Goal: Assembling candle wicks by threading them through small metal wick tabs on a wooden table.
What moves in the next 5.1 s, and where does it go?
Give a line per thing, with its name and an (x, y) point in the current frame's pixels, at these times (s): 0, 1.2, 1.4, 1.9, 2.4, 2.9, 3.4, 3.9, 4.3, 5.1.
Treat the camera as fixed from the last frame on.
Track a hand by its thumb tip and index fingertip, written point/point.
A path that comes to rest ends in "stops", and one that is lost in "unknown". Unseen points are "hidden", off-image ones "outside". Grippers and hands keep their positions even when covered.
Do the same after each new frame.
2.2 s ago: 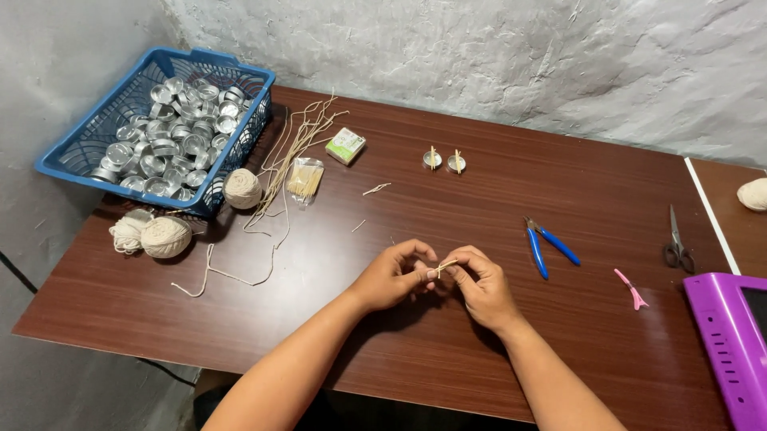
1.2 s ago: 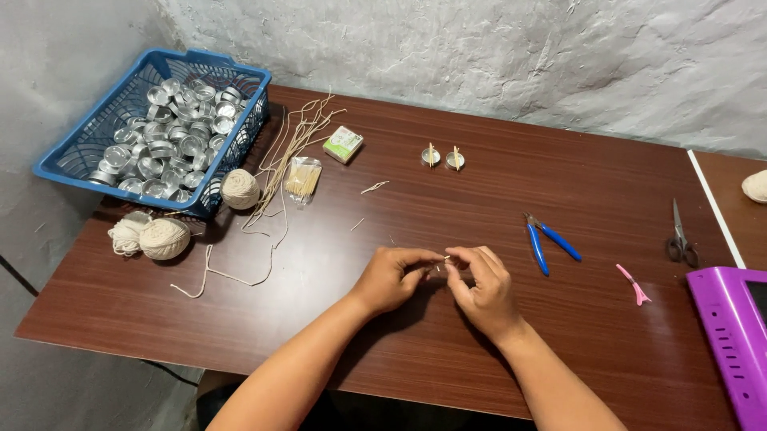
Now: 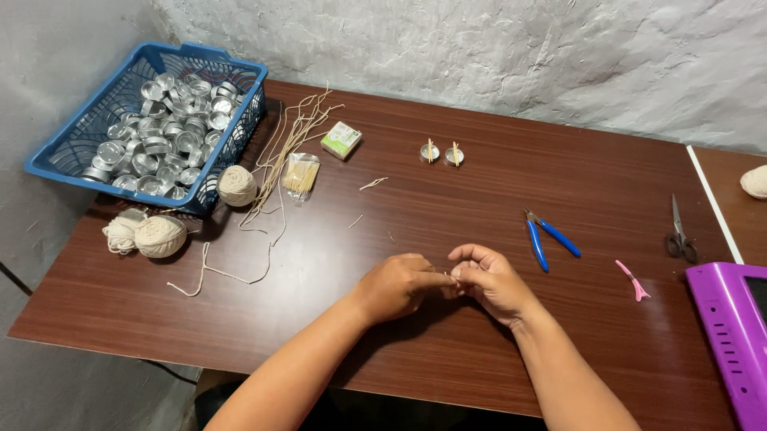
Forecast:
wooden toothpicks with short wick: (453, 279) (450, 265) (451, 265) (438, 260) (438, 266) (439, 270) (441, 265) (437, 275) (434, 273) (439, 269)
left hand: (435, 282)/(447, 286) (424, 269)/(443, 269) (429, 269)/(444, 270) (427, 262)/(440, 254) (431, 266)/(443, 260) (425, 270)/(443, 264) (431, 266)/(437, 264) (430, 275)/(434, 265) (430, 275)/(432, 265) (429, 272)/(428, 262)
right hand: (451, 274)/(449, 255) (449, 268)/(442, 272) (451, 269)/(444, 271) (445, 267)/(442, 248) (445, 267)/(441, 260) (445, 267)/(440, 265) (444, 267)/(440, 256) (442, 276)/(440, 272) (444, 278)/(439, 273) (442, 273)/(442, 259)

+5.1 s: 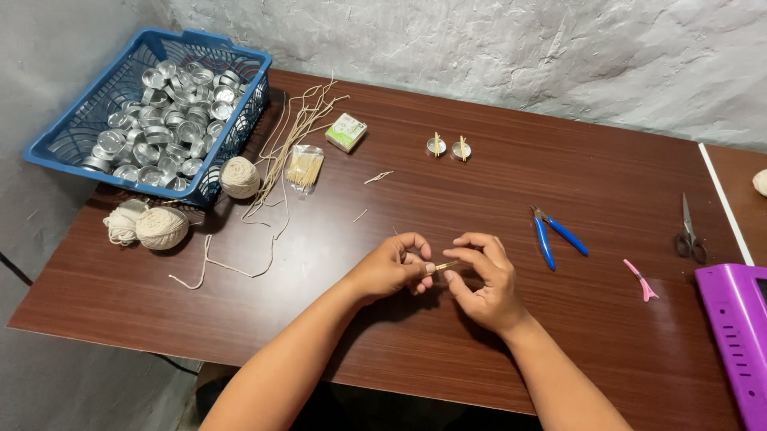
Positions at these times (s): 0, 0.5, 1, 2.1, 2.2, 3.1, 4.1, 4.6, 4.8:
right hand: (447, 270)/(447, 256) (443, 266)/(441, 266) (437, 267)/(430, 255) (448, 259)/(444, 258) (448, 260)/(445, 258) (453, 253)/(447, 251) (445, 261)/(442, 260) (449, 254)/(442, 253) (453, 251)/(445, 250)

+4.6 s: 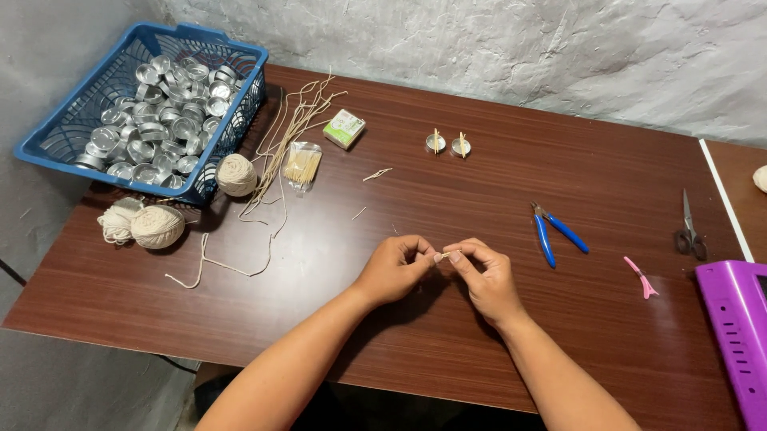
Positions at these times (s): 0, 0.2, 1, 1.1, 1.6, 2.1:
left hand: (432, 256)/(435, 263) (438, 258)/(441, 263) (439, 271)/(443, 266) (439, 271)/(444, 265) (439, 272)/(439, 268) (437, 259)/(439, 258)

